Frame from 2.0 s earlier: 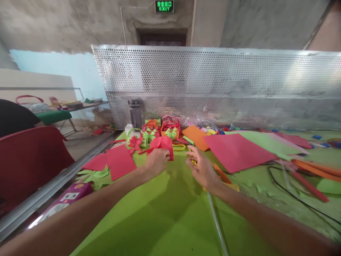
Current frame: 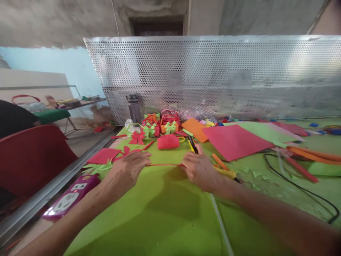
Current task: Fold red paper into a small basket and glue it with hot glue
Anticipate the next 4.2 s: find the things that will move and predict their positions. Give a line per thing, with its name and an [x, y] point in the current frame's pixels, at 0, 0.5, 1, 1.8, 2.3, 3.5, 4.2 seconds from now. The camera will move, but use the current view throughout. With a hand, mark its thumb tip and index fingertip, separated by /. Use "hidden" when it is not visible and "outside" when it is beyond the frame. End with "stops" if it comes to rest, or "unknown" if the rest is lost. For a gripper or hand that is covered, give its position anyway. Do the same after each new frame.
red rectangular paper sheet: [164, 165] [168, 181] [157, 186] [159, 196] [159, 195] [162, 200] [164, 200]
left hand: [146, 164]/[151, 165] [155, 192]/[155, 198] [134, 194]/[138, 201] [134, 196]/[135, 190] [135, 200]/[137, 185] [134, 200]/[135, 189] [133, 197]/[134, 195]
right hand: [184, 165]/[183, 170] [184, 188]/[182, 194] [186, 194]/[187, 199] [186, 193]/[193, 200] [187, 195]/[191, 199] [191, 196]/[198, 201] [194, 197]/[201, 203]

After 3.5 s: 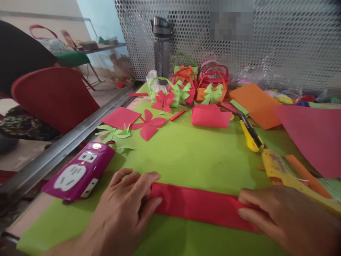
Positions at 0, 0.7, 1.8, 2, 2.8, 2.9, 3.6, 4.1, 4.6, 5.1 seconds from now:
red rectangular paper sheet: [198, 206] [201, 206] [202, 209] [203, 210] [202, 209] [205, 210] [212, 209] [206, 203] [209, 203] [203, 204]
left hand: [157, 193]/[160, 180] [156, 190]/[159, 189] [155, 196]/[160, 192] unknown
right hand: [238, 207]/[252, 221] [240, 207]/[255, 223] [241, 212]/[257, 225] [240, 212]/[257, 226] [241, 212]/[257, 225] [241, 211]/[254, 224] [255, 216]/[281, 226] [255, 208]/[276, 221] [251, 203]/[267, 214] [254, 205]/[274, 218]

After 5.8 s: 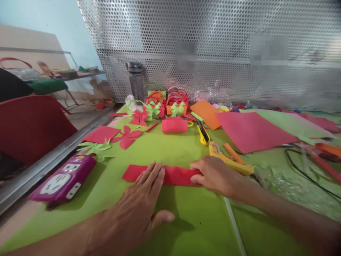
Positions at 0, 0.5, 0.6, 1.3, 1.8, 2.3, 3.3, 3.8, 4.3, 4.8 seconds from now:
red rectangular paper sheet: [167, 176] [164, 178] [163, 177] [163, 179] [163, 180] [164, 178] [167, 178] [166, 177] [162, 177] [176, 170]
left hand: [171, 219]/[167, 171] [168, 226]/[176, 184] [164, 213]/[174, 185] [164, 212]/[175, 187] [165, 213]/[175, 186] [170, 246]/[179, 186] [172, 229]/[176, 183] [135, 215]/[137, 176] [141, 193]/[137, 183] [161, 174]/[162, 174]
right hand: [196, 178]/[202, 181] [197, 180]/[196, 180] [198, 183]/[198, 182] [195, 179]/[204, 185] [197, 178]/[203, 185] [198, 177]/[201, 180] [208, 205]/[191, 186] [213, 207]/[199, 197] [198, 196]/[188, 188] [199, 173]/[194, 175]

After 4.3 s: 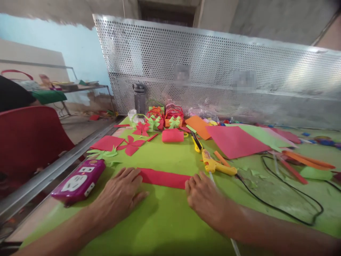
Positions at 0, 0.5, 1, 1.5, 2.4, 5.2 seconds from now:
red rectangular paper sheet: [164, 178] [176, 172] [175, 169] [175, 168] [180, 162] [186, 156]
left hand: [147, 192]/[142, 184] [164, 175]/[164, 177] [164, 177]/[166, 176] [171, 179]/[167, 175] [169, 159]/[171, 166] [171, 144]/[170, 148]
right hand: [195, 195]/[187, 189] [195, 174]/[191, 176] [191, 178]/[191, 178] [191, 175]/[190, 178] [186, 158]/[184, 166] [193, 156]/[196, 163]

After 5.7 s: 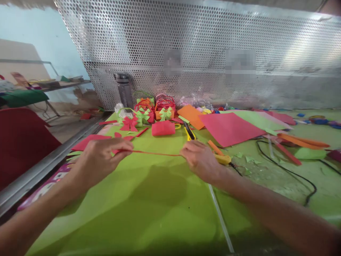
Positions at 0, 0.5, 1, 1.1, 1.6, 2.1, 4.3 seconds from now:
red rectangular paper sheet: [156, 153] [161, 172] [146, 174] [144, 174] [144, 171] [143, 171] [158, 171]
yellow and black utility knife: [189, 133] [189, 133] [189, 133] [189, 133] [189, 133] [197, 124] hidden
right hand: [187, 156]/[182, 161] [181, 158]/[185, 161] [217, 136]/[213, 140] [220, 138]/[217, 141] [194, 137]/[195, 130] [191, 127]/[192, 125] unknown

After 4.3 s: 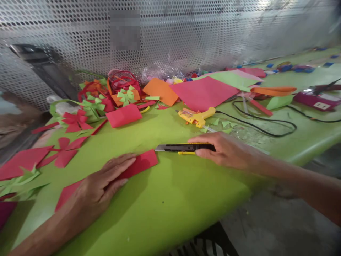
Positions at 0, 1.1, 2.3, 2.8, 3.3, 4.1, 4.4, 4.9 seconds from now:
red rectangular paper sheet: [121, 174] [116, 176] [125, 186] [127, 187] stops
yellow and black utility knife: hidden [182, 152] [185, 152] [185, 152] [186, 155] [185, 158] [186, 159] [180, 163]
left hand: [126, 178]/[135, 158] [134, 182]/[144, 163] [142, 170]/[157, 156] stops

